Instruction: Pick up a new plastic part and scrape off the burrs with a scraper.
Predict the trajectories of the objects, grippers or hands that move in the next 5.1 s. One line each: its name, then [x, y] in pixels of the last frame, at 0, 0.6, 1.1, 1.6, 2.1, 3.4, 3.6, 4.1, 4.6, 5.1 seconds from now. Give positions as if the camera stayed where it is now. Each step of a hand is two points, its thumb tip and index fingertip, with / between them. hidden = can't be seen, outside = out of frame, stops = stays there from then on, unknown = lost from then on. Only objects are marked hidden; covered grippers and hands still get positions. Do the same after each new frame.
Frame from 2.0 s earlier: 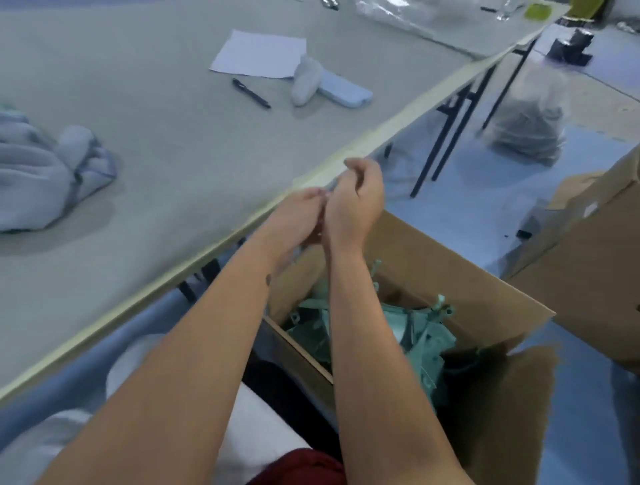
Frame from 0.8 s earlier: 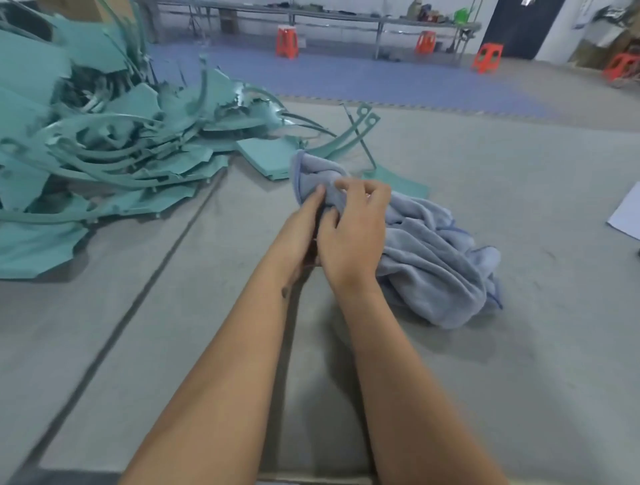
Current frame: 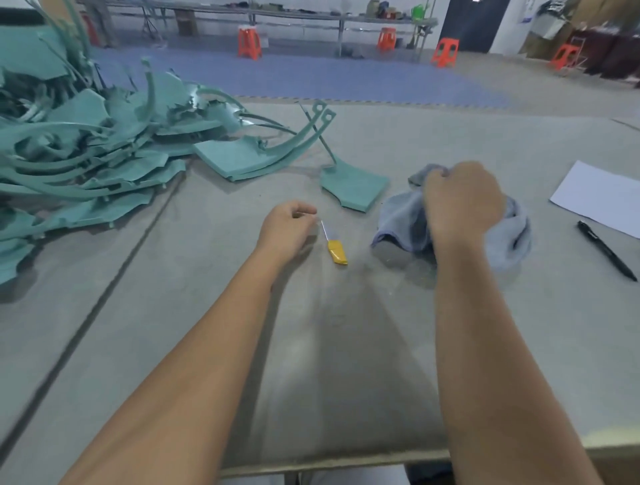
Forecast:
blue-gray rag: [490, 228] [455, 221] stops
green plastic panel with curved arm: [352, 184] [356, 178] [347, 146] [269, 167] [262, 194] [277, 188] [284, 192] [287, 194] [285, 194] [278, 201]
yellow-handled scraper blade: [334, 245] [334, 245] [334, 245] [334, 245] [319, 239] [267, 232] [277, 228] [275, 228] [276, 230] [288, 214]
left hand: [310, 217]/[317, 211] [288, 222]/[303, 217] [312, 221]/[306, 200] unknown
right hand: [445, 171]/[443, 195] [342, 202]/[359, 198] [357, 156]/[359, 171] [245, 186]/[242, 188] [330, 235]/[346, 238] [276, 218]/[273, 244] [286, 212]/[283, 239] [283, 216]/[282, 242] [285, 217]/[282, 243] [302, 207]/[295, 228]

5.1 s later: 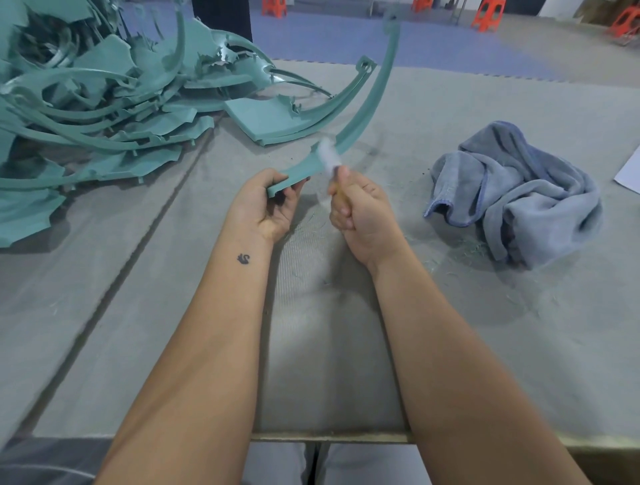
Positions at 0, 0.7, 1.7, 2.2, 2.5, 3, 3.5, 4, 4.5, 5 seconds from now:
green plastic panel with curved arm: [314, 163] [324, 169] [311, 162] [266, 177] [259, 181] [254, 183] [249, 185] [246, 183] [246, 184] [231, 180]
yellow-handled scraper blade: [334, 173] [372, 163] [385, 172] [378, 174] [346, 169] [323, 180] [319, 177] [311, 186] [321, 180] [364, 169]
left hand: [287, 179]/[296, 176] [280, 186]/[289, 183] [334, 175]/[322, 155] [309, 170]/[294, 168] [305, 172]/[292, 171] [289, 169]/[306, 158] [280, 174]/[299, 166] [280, 170]/[301, 162] [286, 173]/[297, 169] [272, 179]/[275, 177]
right hand: [341, 170]/[334, 193] [370, 163]/[357, 177] [369, 163]/[368, 173] [391, 164]/[347, 173] [343, 170]/[339, 185] [329, 177]/[324, 191] [325, 179]/[320, 198] [318, 184]/[317, 202] [328, 181]/[323, 195] [366, 168]/[359, 173]

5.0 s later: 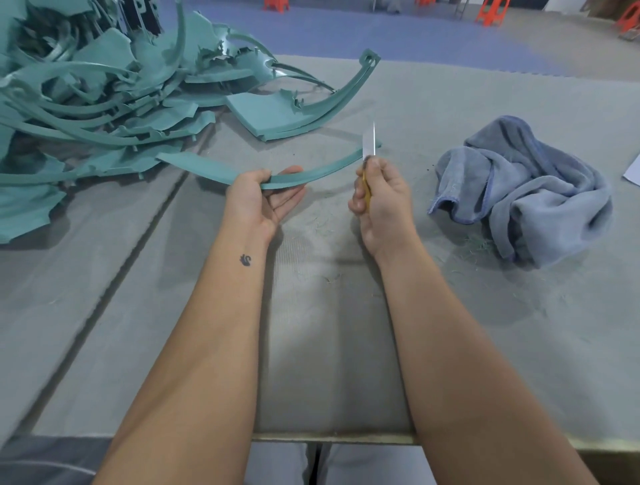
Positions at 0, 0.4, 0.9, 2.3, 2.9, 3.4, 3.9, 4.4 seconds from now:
green plastic panel with curved arm: [232, 175] [233, 175] [235, 175] [224, 172] [296, 141] [319, 143] [308, 138] [335, 130]
yellow-handled scraper blade: [368, 164] [310, 185] [315, 182] [367, 163] [358, 162] [360, 161] [352, 171] [333, 186]
left hand: [273, 174]/[277, 173] [275, 170]/[286, 166] [281, 170]/[288, 166] [263, 173]/[266, 172] [276, 162]/[269, 157] [321, 166]/[303, 149] [315, 162]/[305, 167] [296, 159]/[299, 181]
right hand: [370, 163]/[362, 169] [315, 184]/[314, 203] [323, 181]/[318, 194] [372, 155]/[359, 165] [356, 168]/[350, 164] [360, 159]/[349, 171] [353, 164]/[348, 178] [336, 175]/[338, 198]

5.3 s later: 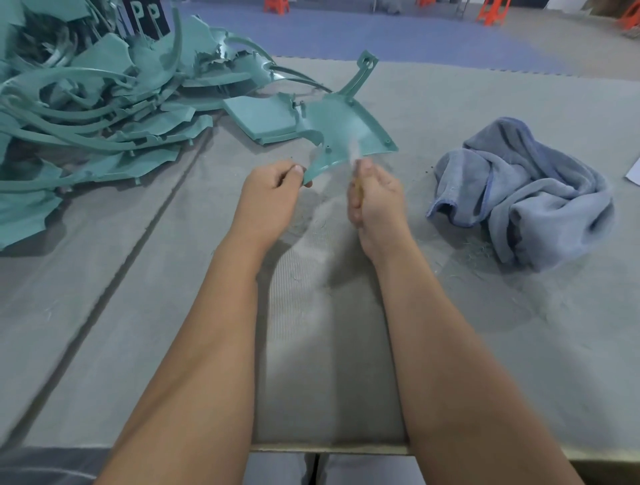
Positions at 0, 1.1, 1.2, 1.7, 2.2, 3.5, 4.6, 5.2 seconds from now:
green plastic panel with curved arm: [341, 132] [358, 135] [367, 146] [358, 139] [349, 139] [302, 146] [299, 152] [295, 144]
yellow-handled scraper blade: [357, 163] [426, 176] [415, 175] [419, 158] [378, 174] [308, 199] [326, 185] [308, 195]
left hand: [295, 166]/[309, 189] [307, 158]/[302, 185] [312, 161]/[304, 190] [272, 136]/[271, 142] [324, 161]/[311, 149] [292, 171]/[302, 160] [287, 177]/[297, 162] [284, 172]/[292, 158]
right hand: [363, 162]/[354, 177] [445, 151]/[422, 167] [438, 136]/[412, 158] [387, 166]/[386, 163] [344, 167]/[350, 159] [311, 191]/[314, 217] [328, 179]/[329, 203] [313, 189]/[315, 215]

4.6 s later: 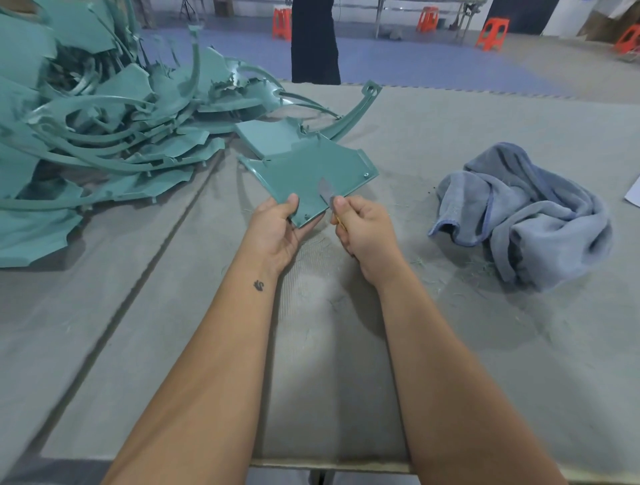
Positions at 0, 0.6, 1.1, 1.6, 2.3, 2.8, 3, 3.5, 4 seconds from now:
green plastic panel with curved arm: [307, 174] [304, 167] [302, 175] [303, 177] [313, 179] [299, 163] [299, 173] [297, 179] [295, 179]
yellow-handled scraper blade: [333, 205] [315, 215] [363, 192] [342, 199] [379, 196] [396, 192] [376, 186] [357, 198] [355, 198]
left hand: [296, 197]/[305, 184] [293, 193]/[301, 180] [291, 199]/[296, 183] [290, 199]/[297, 185] [295, 199]/[301, 186] [294, 188]/[287, 168] [288, 189]/[284, 173] [285, 195]/[286, 179] [280, 195]/[283, 181]
right hand: [335, 200]/[335, 223] [320, 209]/[322, 234] [365, 189]/[359, 206] [347, 193]/[344, 216] [376, 189]/[369, 199] [398, 179]/[373, 187] [379, 186]/[366, 198] [363, 193]/[353, 217] [358, 198]/[354, 223]

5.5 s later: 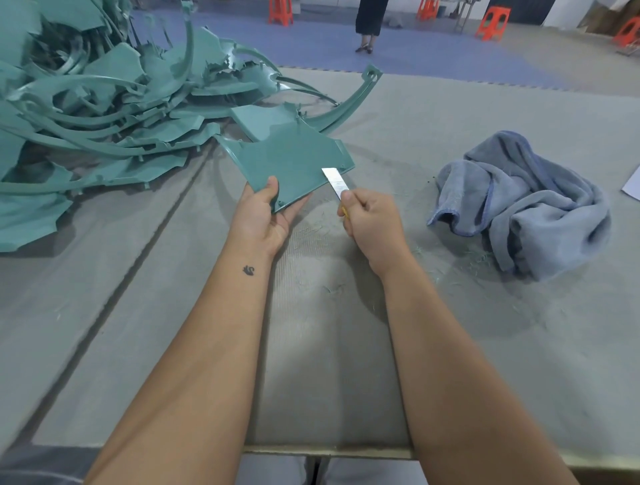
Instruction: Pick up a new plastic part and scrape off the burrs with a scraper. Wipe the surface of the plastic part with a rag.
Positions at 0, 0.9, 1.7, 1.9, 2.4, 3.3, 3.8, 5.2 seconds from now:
blue-gray rag: [522, 205] [522, 205] [522, 205] [522, 205] [522, 205] [504, 193] [487, 215] [426, 211]
green plastic panel with curved arm: [289, 162] [303, 150] [289, 138] [281, 137] [291, 149] [313, 168] [313, 171] [296, 170]
yellow-handled scraper blade: [343, 194] [370, 183] [341, 198] [332, 211] [352, 224] [352, 224] [352, 224] hidden
left hand: [275, 180]/[278, 163] [303, 183]/[297, 156] [293, 174]/[281, 150] [285, 172]/[277, 151] [285, 178]/[278, 154] [306, 188]/[304, 163] [302, 187]/[301, 164] [292, 178]/[303, 160]
right hand: [346, 193]/[343, 217] [375, 184]/[366, 195] [347, 199]/[341, 211] [333, 210]/[331, 223] [380, 178]/[372, 167] [531, 97]/[527, 138] [403, 149]/[392, 161] [302, 175]/[320, 147]

